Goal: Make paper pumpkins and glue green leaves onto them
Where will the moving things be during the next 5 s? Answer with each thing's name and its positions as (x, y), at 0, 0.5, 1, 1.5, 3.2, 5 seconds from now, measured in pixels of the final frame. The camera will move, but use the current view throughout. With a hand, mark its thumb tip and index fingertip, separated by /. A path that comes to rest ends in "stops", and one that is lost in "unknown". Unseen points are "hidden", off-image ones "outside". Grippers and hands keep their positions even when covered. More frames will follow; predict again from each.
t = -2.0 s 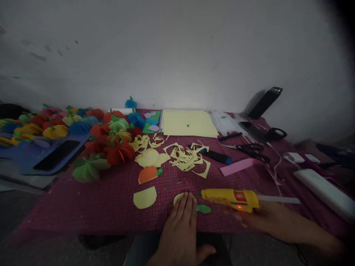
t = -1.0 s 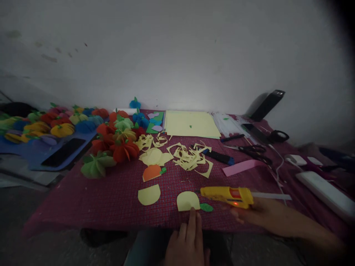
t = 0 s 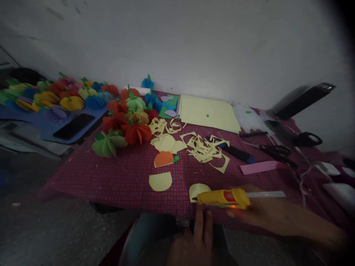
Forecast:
yellow hot glue gun: (226, 198) (225, 199) (224, 195) (224, 200) (222, 188) (229, 187)
left hand: (202, 235)/(207, 213) (202, 236)/(207, 213) (200, 234)/(207, 213) (199, 231)/(207, 213) (196, 226)/(205, 212) unknown
right hand: (230, 209)/(222, 201) (230, 211)/(218, 201) (228, 207)/(216, 198) (229, 212)/(218, 202) (226, 199)/(219, 195) (233, 200)/(221, 192)

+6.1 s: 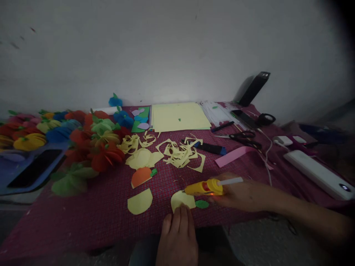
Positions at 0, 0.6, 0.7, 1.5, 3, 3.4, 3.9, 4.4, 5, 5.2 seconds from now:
yellow hot glue gun: (206, 188) (216, 193) (216, 193) (221, 200) hidden (216, 190) (209, 186) (205, 187) (211, 186) (214, 189)
right hand: (211, 197)/(203, 195) (221, 201)/(214, 199) (221, 201)/(215, 200) (229, 210)/(225, 210) unknown

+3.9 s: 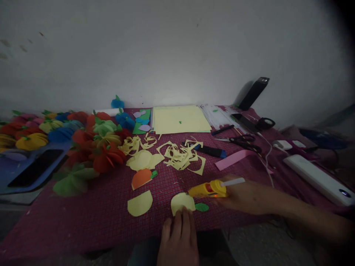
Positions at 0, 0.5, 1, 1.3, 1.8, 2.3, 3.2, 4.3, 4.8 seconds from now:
yellow hot glue gun: (210, 189) (205, 190) (211, 189) (214, 192) (222, 203) (214, 198) (200, 190) (196, 203) (253, 174)
left hand: (194, 229)/(192, 214) (195, 230)/(192, 214) (194, 230)/(192, 214) (193, 230)/(192, 214) (194, 232)/(192, 214) (184, 236)/(190, 214) (183, 237)/(189, 214) (184, 242)/(190, 217) (188, 244)/(194, 221)
right hand: (217, 198)/(208, 197) (209, 200)/(202, 197) (216, 199)/(206, 195) (220, 200)/(213, 199) (230, 213)/(221, 210) unknown

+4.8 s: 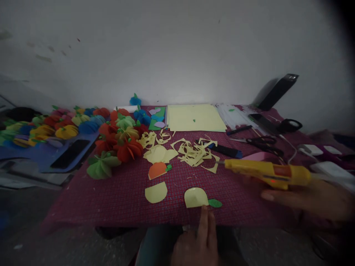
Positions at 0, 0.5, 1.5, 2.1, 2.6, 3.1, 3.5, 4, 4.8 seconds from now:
yellow hot glue gun: (275, 174) (240, 169) (242, 171) stops
folded yellow paper pumpkin piece: (156, 193) (159, 190) (198, 208) (214, 208) (200, 197) (197, 197) stops
left hand: (200, 234)/(207, 215) (157, 196)/(158, 182) (203, 200)/(205, 198) (195, 215)/(203, 215) (192, 200)/(193, 209) (173, 206)/(182, 199) (173, 209)/(185, 203) (174, 209)/(187, 205) (175, 209)/(190, 204)
right hand: (254, 186)/(241, 173) (245, 177)/(244, 162) (205, 205)/(201, 201) (225, 208)/(217, 210) (207, 193)/(205, 196) (197, 189)/(199, 191) (196, 190)/(198, 192) stops

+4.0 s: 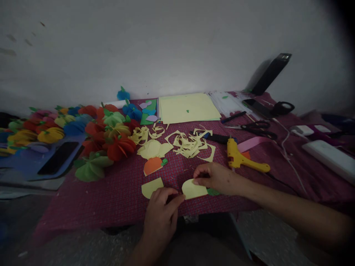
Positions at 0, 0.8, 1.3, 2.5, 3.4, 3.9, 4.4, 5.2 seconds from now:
left hand: (173, 203)/(185, 197) (173, 202)/(188, 196) (174, 203)/(187, 197) (177, 202)/(190, 196) (172, 203)/(189, 183) (175, 204)/(192, 185) (127, 209)/(134, 192) (181, 213)/(202, 187)
right hand: (194, 182)/(195, 184) (193, 182)/(195, 185) (196, 183)/(196, 184) (207, 201)/(201, 202) (203, 199)/(199, 198) (202, 199)/(194, 194) (200, 200)/(192, 199) (207, 204)/(196, 198)

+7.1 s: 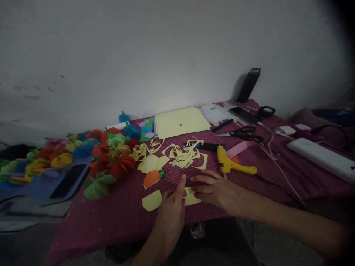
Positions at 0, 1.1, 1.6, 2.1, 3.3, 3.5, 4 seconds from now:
left hand: (180, 199)/(183, 177) (175, 204)/(182, 182) (137, 197)/(136, 197) (154, 205)/(157, 194) (169, 212)/(182, 199) (172, 211)/(185, 204) (181, 211)/(192, 205)
right hand: (204, 201)/(195, 201) (183, 185)/(183, 186) (179, 155)/(178, 159) (188, 154)/(186, 155) (201, 204)/(193, 204) (200, 205)/(193, 206) (204, 206)/(197, 205)

